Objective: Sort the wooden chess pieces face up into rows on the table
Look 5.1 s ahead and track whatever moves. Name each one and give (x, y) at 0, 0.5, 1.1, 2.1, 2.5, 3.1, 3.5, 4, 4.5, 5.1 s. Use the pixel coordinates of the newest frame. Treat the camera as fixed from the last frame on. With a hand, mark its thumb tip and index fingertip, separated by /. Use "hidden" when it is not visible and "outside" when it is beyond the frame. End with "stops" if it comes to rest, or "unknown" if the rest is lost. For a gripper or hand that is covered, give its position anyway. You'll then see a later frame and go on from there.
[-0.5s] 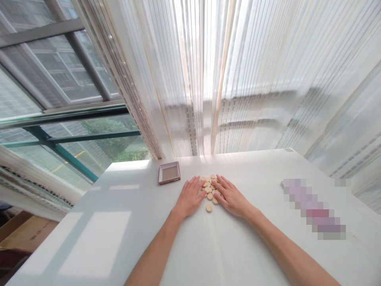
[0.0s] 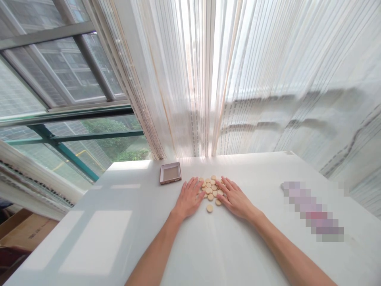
pile of round wooden chess pieces: (210, 191) (212, 190) (216, 191) (216, 190) (216, 190) (212, 189) (212, 188) (213, 189) (212, 181) (208, 181)
left hand: (203, 193)/(204, 181) (203, 193)/(204, 182) (201, 190)/(201, 179) (209, 194)/(211, 189) (196, 186)/(196, 185) (206, 194)/(206, 181) (212, 208)/(210, 188) (211, 201)/(209, 179) (208, 182)/(207, 171) (173, 182)/(179, 178)
right hand: (219, 196)/(216, 181) (221, 193)/(221, 180) (237, 190)/(235, 192) (240, 186)/(239, 185) (233, 188)/(232, 179) (220, 200)/(219, 183) (221, 204)/(218, 185) (218, 202)/(215, 178) (216, 189)/(215, 172) (212, 192)/(212, 176)

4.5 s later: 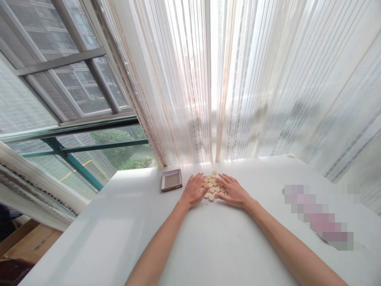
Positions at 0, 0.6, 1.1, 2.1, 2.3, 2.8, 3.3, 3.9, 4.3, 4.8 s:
left hand: (208, 188)/(207, 177) (175, 189)/(180, 185) (206, 201)/(204, 183) (215, 196)/(212, 177) (213, 194)/(211, 177) (204, 191)/(203, 182) (204, 202)/(202, 202) (224, 211)/(223, 192) (217, 206)/(220, 206) (215, 206)/(216, 203)
right hand: (217, 195)/(216, 178) (213, 198)/(213, 182) (220, 180)/(216, 175) (219, 199)/(216, 176) (216, 196)/(213, 175) (222, 195)/(219, 178) (233, 193)/(232, 187) (239, 188)/(234, 185) (230, 199)/(226, 196) (224, 204)/(220, 201)

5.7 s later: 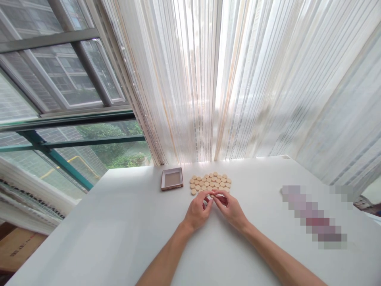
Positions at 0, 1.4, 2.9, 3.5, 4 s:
round wooden chess piece: (210, 195) (213, 198) (216, 203) stops
left hand: (212, 201)/(215, 194) (214, 203)/(215, 196) (216, 208)/(216, 201) stops
right hand: (216, 200)/(214, 195) (218, 202)/(215, 197) (220, 199)/(218, 201) (218, 201)/(218, 203) (218, 200)/(218, 205)

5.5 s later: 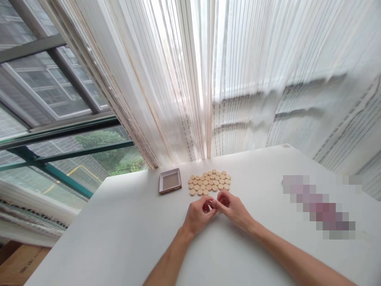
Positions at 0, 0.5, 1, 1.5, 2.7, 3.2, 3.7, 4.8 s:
round wooden chess piece: (214, 204) (213, 200) (213, 203) (213, 200) (215, 201) (248, 203) (243, 199) (230, 201)
left hand: (217, 208)/(215, 202) (216, 205)/(213, 198) (215, 208)/(216, 201) (214, 205)/(214, 197) (212, 203)/(214, 198) stops
right hand: (214, 201)/(219, 203) (216, 199)/(216, 200) (214, 202)/(218, 206) (215, 200)/(215, 200) (215, 204)/(213, 200) (253, 208)/(251, 203) (248, 203)/(242, 197) (236, 207)/(229, 202)

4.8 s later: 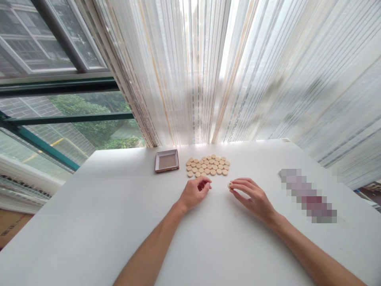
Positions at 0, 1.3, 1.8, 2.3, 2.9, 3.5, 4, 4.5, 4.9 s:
round wooden chess piece: hidden hidden hidden hidden hidden hidden (228, 170) (227, 170) (214, 182)
left hand: (210, 185)/(212, 184) (204, 182)/(209, 176) (211, 177)/(209, 162) (213, 170)/(211, 158) (201, 167)/(203, 165) (199, 176)/(201, 175) (201, 178)/(203, 178) (199, 176)/(200, 176) (207, 182)/(208, 182)
right hand: (235, 192)/(229, 187) (234, 183)/(230, 179) (221, 175)/(218, 159) (216, 171)/(213, 158) (229, 171)/(225, 164) (229, 173)/(225, 169) (230, 173)/(226, 169) (227, 173)/(224, 169) (217, 186)/(213, 179)

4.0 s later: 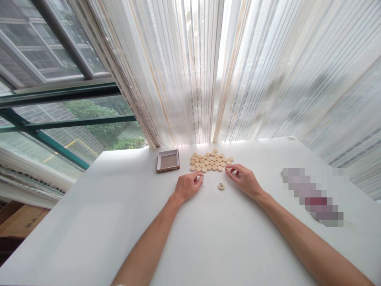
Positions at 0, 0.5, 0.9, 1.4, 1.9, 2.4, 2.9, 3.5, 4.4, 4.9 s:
round wooden chess piece: (227, 169) (226, 170) (212, 182) (212, 189) (213, 187) stops
left hand: (201, 178)/(203, 178) (199, 176)/(200, 175) (206, 182)/(207, 181) (214, 187)/(209, 187) (211, 186)/(211, 185) (213, 189)/(212, 183) (213, 190)/(212, 184) (214, 188)/(214, 189) (214, 190)/(215, 185) (213, 188)/(213, 184)
right hand: (229, 172)/(226, 169) (226, 172)/(223, 169) (215, 186)/(211, 178) (215, 194)/(210, 186) (217, 191)/(213, 183) (219, 190)/(213, 184) (219, 191)/(213, 185) (220, 189)/(214, 185) (216, 192)/(217, 188) (217, 191)/(214, 187)

